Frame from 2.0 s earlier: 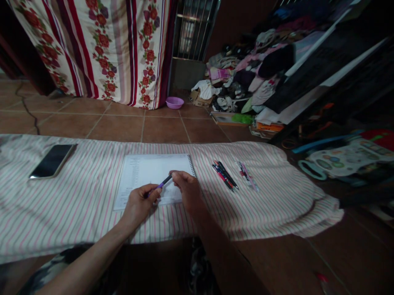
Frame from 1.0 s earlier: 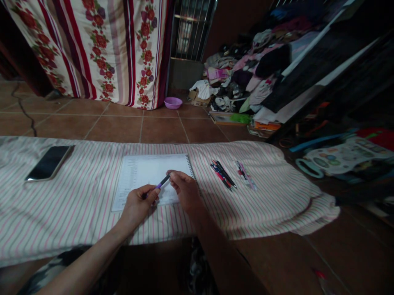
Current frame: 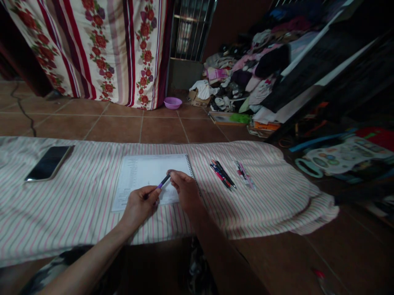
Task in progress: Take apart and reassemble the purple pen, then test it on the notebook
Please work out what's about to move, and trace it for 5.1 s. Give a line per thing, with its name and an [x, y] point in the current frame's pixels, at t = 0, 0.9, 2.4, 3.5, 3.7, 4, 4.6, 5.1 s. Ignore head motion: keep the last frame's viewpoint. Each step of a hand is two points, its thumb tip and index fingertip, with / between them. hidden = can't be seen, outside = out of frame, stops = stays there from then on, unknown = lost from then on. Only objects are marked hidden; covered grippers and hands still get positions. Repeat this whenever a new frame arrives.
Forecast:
purple pen: [159, 187] [154, 181] [149, 179] [150, 174] [149, 177] [153, 177] [193, 171] [179, 184]
left hand: [163, 190]/[162, 196] [156, 183]/[160, 184] [148, 177]/[152, 175] [153, 176]/[156, 173] [151, 176]/[153, 172] [155, 176]/[161, 173] [175, 207]/[180, 202] [165, 229]/[177, 214]
right hand: [171, 173]/[168, 173] [169, 175]/[169, 166] [152, 196]/[154, 180] [155, 196]/[156, 173] [147, 210]/[154, 175] [156, 195]/[156, 175] [191, 168]/[184, 168] [171, 181]/[169, 186]

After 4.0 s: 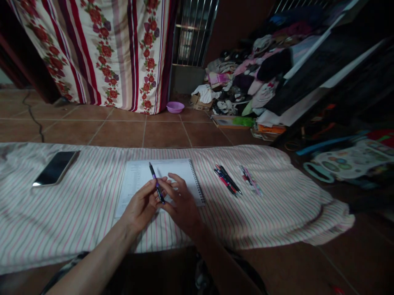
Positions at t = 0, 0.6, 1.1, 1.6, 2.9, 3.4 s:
purple pen: [156, 183] [196, 177] [182, 190] [184, 196] stops
left hand: [159, 182]/[164, 179] [179, 214]/[183, 209] [169, 237]/[180, 221] stops
right hand: [159, 202]/[159, 181] [194, 174]/[188, 174] [174, 187]/[173, 192] [170, 196]/[171, 198] stops

